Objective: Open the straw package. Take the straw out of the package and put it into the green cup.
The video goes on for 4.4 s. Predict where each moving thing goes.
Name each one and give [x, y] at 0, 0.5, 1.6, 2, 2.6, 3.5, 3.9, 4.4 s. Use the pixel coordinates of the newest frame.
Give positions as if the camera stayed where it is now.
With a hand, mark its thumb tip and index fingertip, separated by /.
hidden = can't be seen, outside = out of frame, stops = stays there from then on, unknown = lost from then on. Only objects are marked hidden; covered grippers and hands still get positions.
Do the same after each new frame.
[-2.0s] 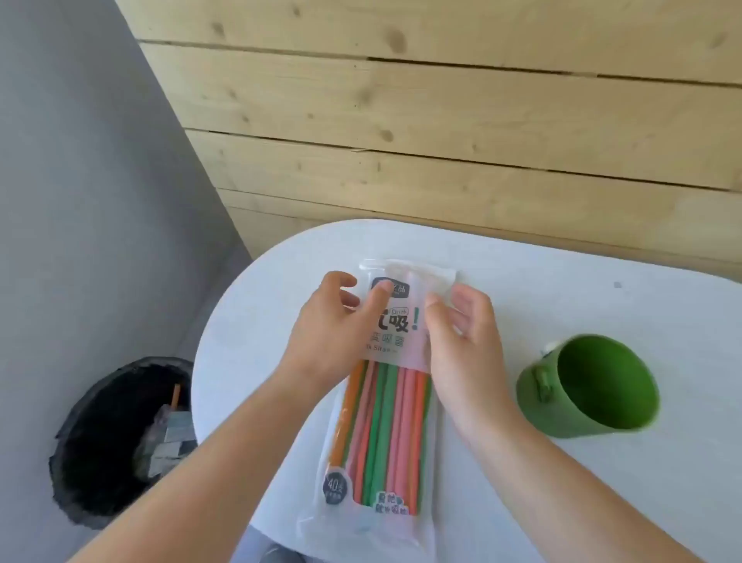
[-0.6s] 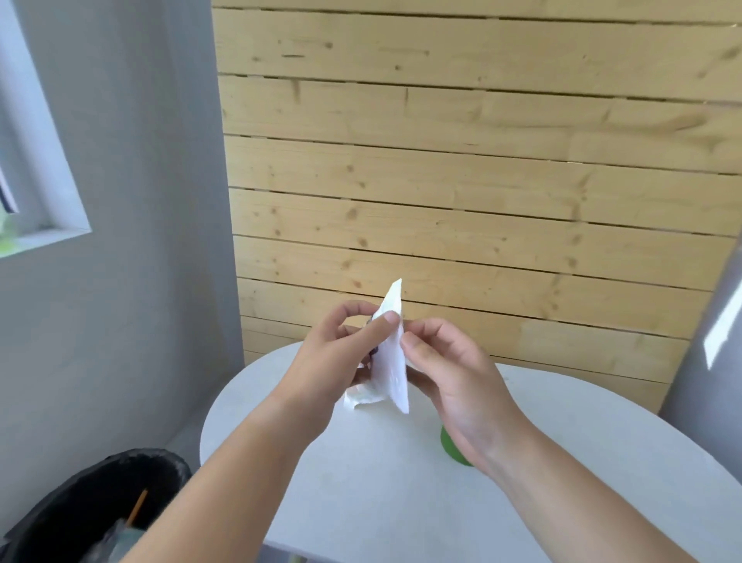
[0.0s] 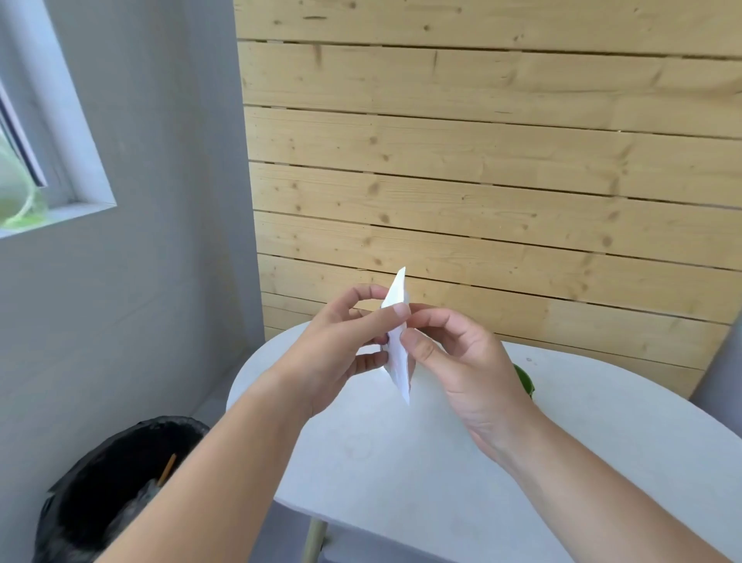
plastic straw package: [398, 348] [408, 353] [410, 357] [410, 357] [422, 348] [380, 318] [367, 288] [404, 267]
left hand: [407, 312]/[400, 300] [410, 318]/[407, 304] [420, 323]/[404, 325] [410, 318]/[409, 338] [414, 318]/[412, 337] [355, 294]/[408, 306] [398, 275]/[407, 280] [437, 275]/[432, 274]
right hand: [402, 331]/[401, 326] [413, 327]/[409, 333] [415, 315]/[397, 330] [420, 322]/[409, 340] [435, 310]/[431, 288] [470, 305]/[454, 305] [499, 333]/[460, 340] [500, 338]/[462, 342]

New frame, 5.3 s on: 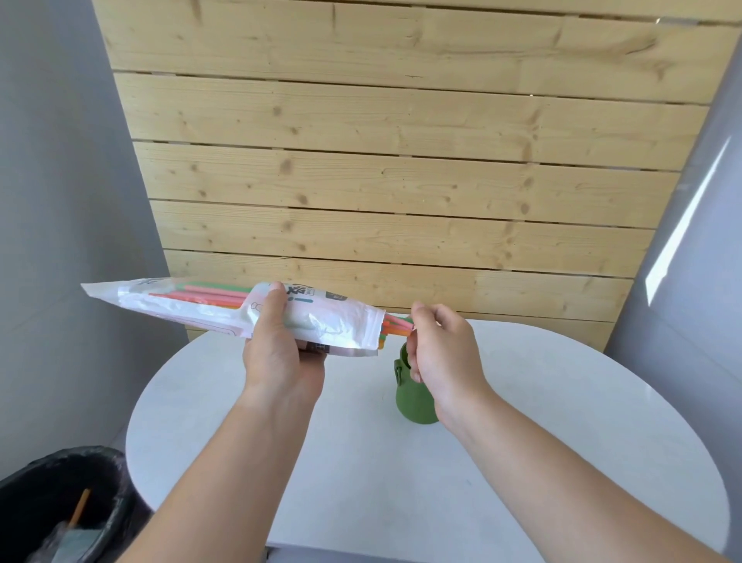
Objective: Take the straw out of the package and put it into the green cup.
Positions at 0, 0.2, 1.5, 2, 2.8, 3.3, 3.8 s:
plastic straw package: [246, 312] [245, 313] [219, 330] [225, 330] [278, 332] [270, 340] [264, 341]
bunch of pink and green straws: [313, 316] [315, 316] [431, 297] [497, 300] [482, 321] [447, 304] [444, 301]
left hand: [291, 282]/[294, 288] [289, 284]/[294, 290] [257, 297]/[271, 302] [266, 301]/[277, 305] [319, 306]/[328, 312] [304, 314]/[315, 319] [300, 313]/[312, 319]
right hand: [417, 304]/[414, 331] [407, 303]/[406, 324] [491, 269]/[495, 289] [589, 267]/[586, 282] [502, 268]/[517, 286] [447, 268]/[446, 278] [444, 272]/[438, 286]

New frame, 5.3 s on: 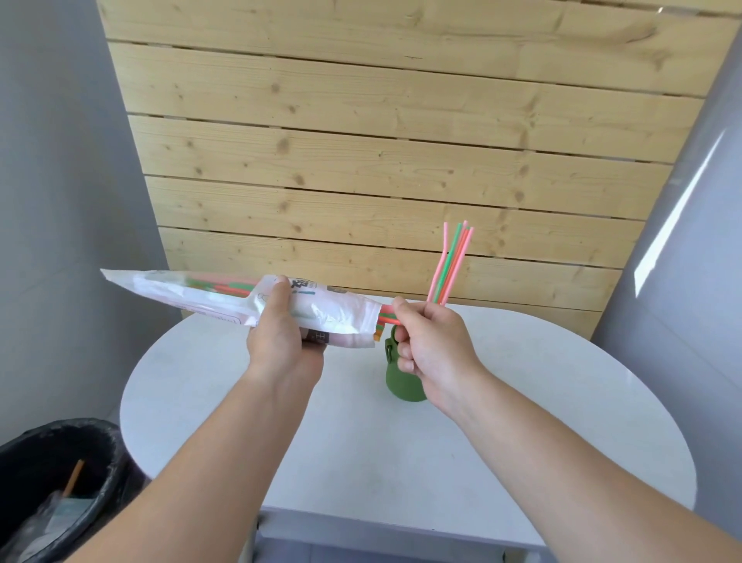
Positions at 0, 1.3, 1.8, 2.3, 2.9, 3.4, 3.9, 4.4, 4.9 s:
plastic straw package: [249, 303] [232, 318] [235, 322] [242, 319] [241, 317] [250, 317] [242, 319] [241, 317] [248, 299]
bunch of pink, blue and orange straws: [319, 306] [438, 283] [489, 297] [516, 324] [496, 311] [490, 309] [437, 283] stops
left hand: [294, 276]/[301, 283] [271, 286]/[279, 292] [274, 291]/[283, 296] [283, 291]/[289, 299] [280, 291]/[286, 298] [291, 290]/[298, 296] [278, 293]/[287, 299] [277, 290]/[287, 294] [288, 271]/[302, 276]
right hand: [395, 303]/[386, 318] [499, 258]/[504, 266] [566, 270]/[570, 279] [576, 285]/[577, 292] [550, 265]/[557, 274] [512, 259]/[522, 266] [437, 240]/[443, 255] [443, 240]/[468, 229] [415, 282]/[389, 324]

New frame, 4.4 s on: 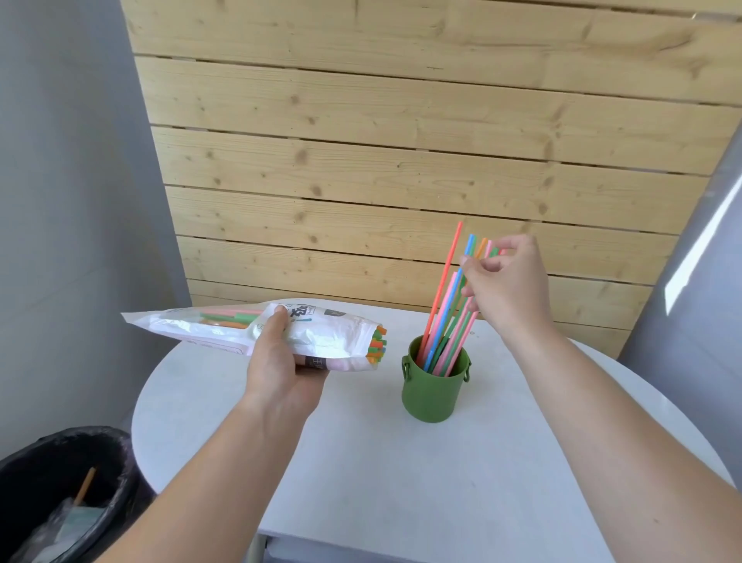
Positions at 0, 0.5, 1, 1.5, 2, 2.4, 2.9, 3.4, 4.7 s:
plastic straw package: [255, 331] [263, 313] [258, 310] [254, 276] [263, 322] [258, 327] [250, 327] [237, 329] [254, 328]
bunch of green, pink and orange straws: hidden hidden hidden [340, 315] [335, 331] [335, 328] [350, 321] [425, 296] [549, 342]
left hand: [292, 303]/[302, 307] [304, 285]/[318, 289] [305, 282]/[309, 288] [316, 268]/[312, 271] [312, 296]/[313, 303] [303, 298]/[307, 305] [293, 300]/[298, 304] [278, 298]/[286, 302] [295, 301]/[302, 304]
right hand: [465, 254]/[491, 244] [436, 298]/[407, 342] [414, 320]/[404, 334] [417, 316]/[408, 344] [421, 314]/[412, 334] [424, 303]/[424, 324] [428, 301]/[434, 316] [501, 266]/[506, 278] [620, 291]/[620, 308]

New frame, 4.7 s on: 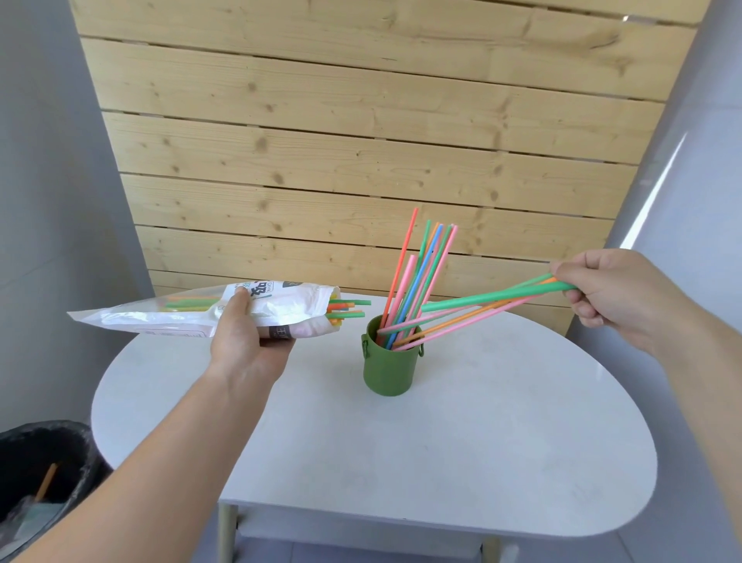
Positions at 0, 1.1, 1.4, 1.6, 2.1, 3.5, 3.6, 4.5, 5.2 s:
plastic straw package: [213, 311] [197, 317] [198, 316] [201, 315] [220, 301] [220, 301] [221, 301] [211, 304] [210, 304]
bunch of green, pink and orange straws: [478, 308] [397, 278] stops
left hand: [254, 284]/[262, 288] [241, 290]/[248, 297] [239, 289]/[246, 295] [242, 286]/[253, 292] [259, 275]/[272, 279] [263, 275]/[272, 277] [264, 275]/[273, 278] [257, 278]/[262, 281] [254, 279]/[261, 281]
right hand: [549, 266]/[550, 281] [400, 238]/[422, 232] [394, 256]/[420, 220] [411, 240]/[420, 247] [352, 302]/[352, 316] [360, 286]/[365, 305] [358, 295]/[357, 306] [365, 295]/[366, 304] [368, 291]/[369, 298]

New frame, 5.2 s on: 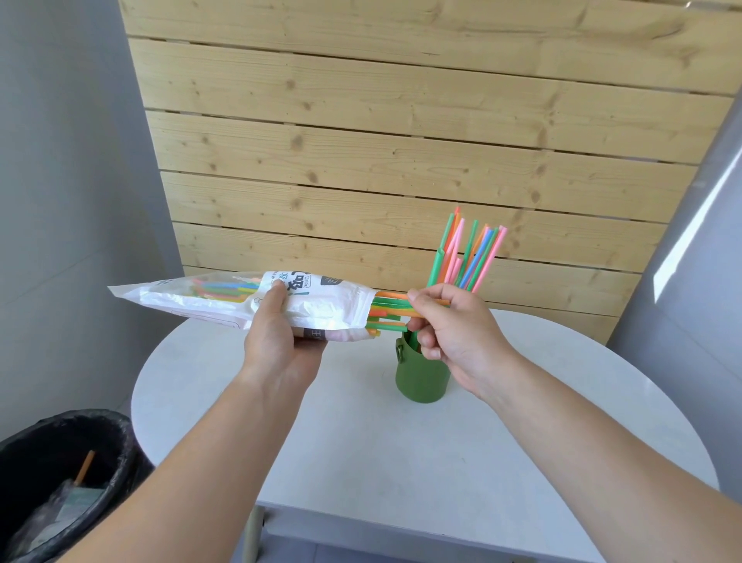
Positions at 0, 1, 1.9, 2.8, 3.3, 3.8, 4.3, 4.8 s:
plastic straw package: [248, 303] [241, 309] [244, 310] [237, 313] [238, 308] [243, 291] [229, 292] [218, 295]
bunch of orange, green and yellow straws: [333, 298] [496, 288] [514, 307] [443, 283] stops
left hand: [292, 279]/[297, 280] [285, 286]/[292, 288] [289, 289]/[294, 291] [278, 290]/[281, 293] [281, 283]/[288, 286] [293, 273]/[295, 275] [283, 271]/[278, 274] [273, 271]/[273, 276]
right hand: [408, 294]/[408, 302] [568, 275]/[567, 285] [537, 268]/[551, 276] [449, 233]/[463, 262] [459, 244]/[467, 294] [400, 305]/[393, 330] [402, 293]/[400, 319] [394, 296]/[402, 313]

